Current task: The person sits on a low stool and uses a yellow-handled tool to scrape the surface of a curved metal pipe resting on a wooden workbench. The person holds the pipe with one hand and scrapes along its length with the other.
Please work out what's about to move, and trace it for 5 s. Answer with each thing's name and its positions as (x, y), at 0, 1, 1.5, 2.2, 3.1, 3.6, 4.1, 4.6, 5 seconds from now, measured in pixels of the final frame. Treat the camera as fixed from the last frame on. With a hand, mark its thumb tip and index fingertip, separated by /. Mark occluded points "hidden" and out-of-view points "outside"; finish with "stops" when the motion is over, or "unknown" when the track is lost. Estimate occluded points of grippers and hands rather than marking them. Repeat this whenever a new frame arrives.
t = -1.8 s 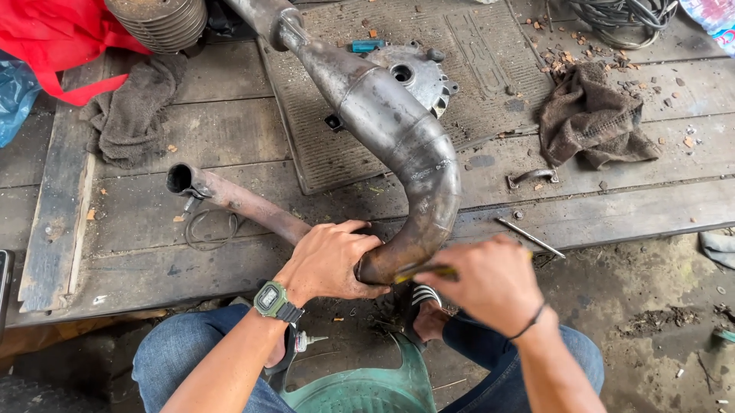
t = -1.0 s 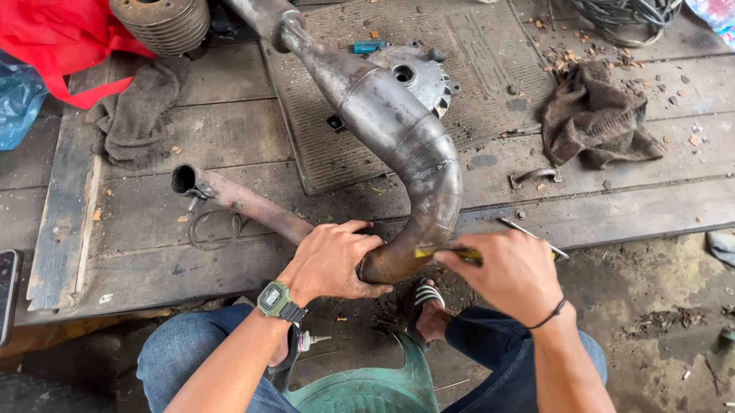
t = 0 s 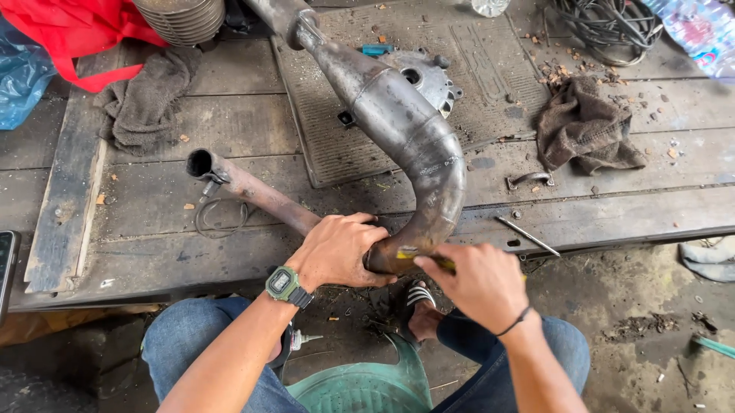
yellow-handled wire brush: (439, 262) (467, 297) (423, 281) (395, 267) (399, 259) (389, 239) (405, 250) (406, 246) (430, 260)
left hand: (389, 283)/(381, 244) (334, 245)/(325, 196) (370, 282)/(354, 231) (375, 280)/(355, 235) (374, 279)/(354, 237) (375, 277)/(355, 234) (375, 278)/(355, 234) (374, 276)/(356, 233) (377, 280)/(356, 228)
right hand: (419, 258)/(440, 279) (467, 319)/(472, 298) (450, 322)/(436, 282) (430, 287)/(414, 278) (440, 284)/(420, 276) (421, 265)/(400, 245) (445, 290)/(415, 263) (436, 289)/(412, 251) (453, 296)/(442, 259)

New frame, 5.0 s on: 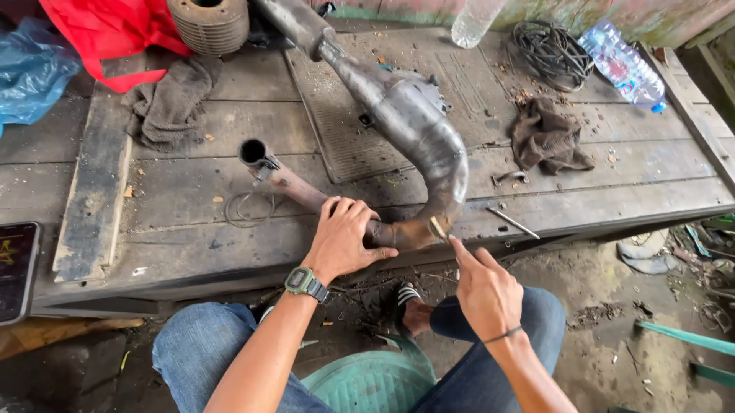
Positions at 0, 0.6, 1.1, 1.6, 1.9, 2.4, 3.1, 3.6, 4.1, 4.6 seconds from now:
yellow-handled wire brush: (446, 237) (429, 233) (435, 248) (430, 233) (429, 225) (435, 236) (422, 218) (417, 219) (412, 213) (490, 232)
left hand: (400, 257)/(374, 217) (398, 255)/(374, 222) (397, 255)/(374, 222) (397, 257)/(375, 222) (397, 256)/(374, 222) (399, 254)/(375, 222) (399, 254)/(374, 223) (398, 259)/(374, 221) (394, 254)/(377, 220) (416, 244)/(406, 212)
right hand: (467, 266)/(455, 236) (447, 266)/(430, 238) (447, 286)/(436, 251) (447, 274)/(431, 235) (450, 270)/(434, 230) (461, 277)/(442, 242) (452, 240)/(430, 232) (445, 224)/(449, 238) (435, 230)/(424, 227) (495, 240)/(493, 240)

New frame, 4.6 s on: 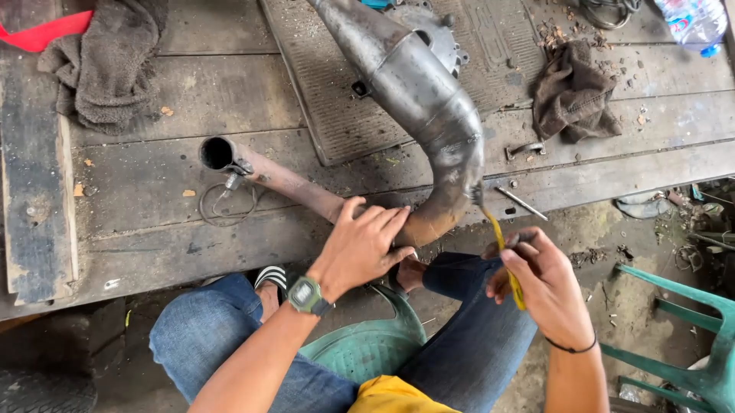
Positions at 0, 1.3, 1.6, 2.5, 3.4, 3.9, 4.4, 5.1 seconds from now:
yellow-handled wire brush: (501, 243) (433, 257) (420, 253) (425, 259) (420, 244) (409, 221) (399, 216) (399, 225)
left hand: (418, 252)/(408, 206) (361, 185)/(342, 204) (358, 183)/(342, 202) stops
right hand: (506, 253)/(504, 252) (479, 311)/(440, 297) (455, 303)/(433, 288) (440, 314)/(426, 292) (420, 286)/(416, 270) (415, 253)/(417, 260) (393, 253)/(392, 255) (370, 208)/(370, 223)

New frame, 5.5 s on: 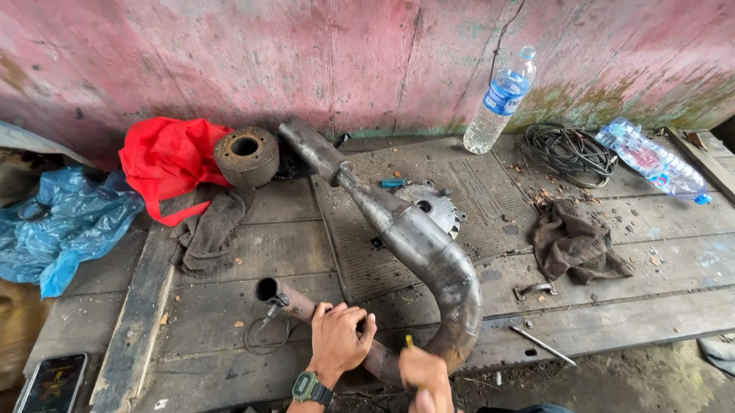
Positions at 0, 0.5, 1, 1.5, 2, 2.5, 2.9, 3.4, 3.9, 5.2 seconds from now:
yellow-handled wire brush: (411, 351) (413, 359) (418, 358) (414, 357) (425, 362) (427, 368) (423, 375) (420, 370) (431, 372) (568, 402)
left hand: (374, 315)/(359, 336) (376, 316)/(359, 338) (377, 315)/(360, 338) (375, 316)/(357, 337) (376, 313)/(358, 336) (377, 311)/(360, 333) (375, 310)/(360, 331) (376, 309)/(359, 331) (376, 310)/(359, 332) outside
right hand: (409, 389)/(413, 390) (406, 400)/outside (424, 401)/(429, 410) (379, 360)/(390, 368) (443, 397)/(433, 401) (440, 402)/(444, 410) outside (421, 412)/outside outside outside

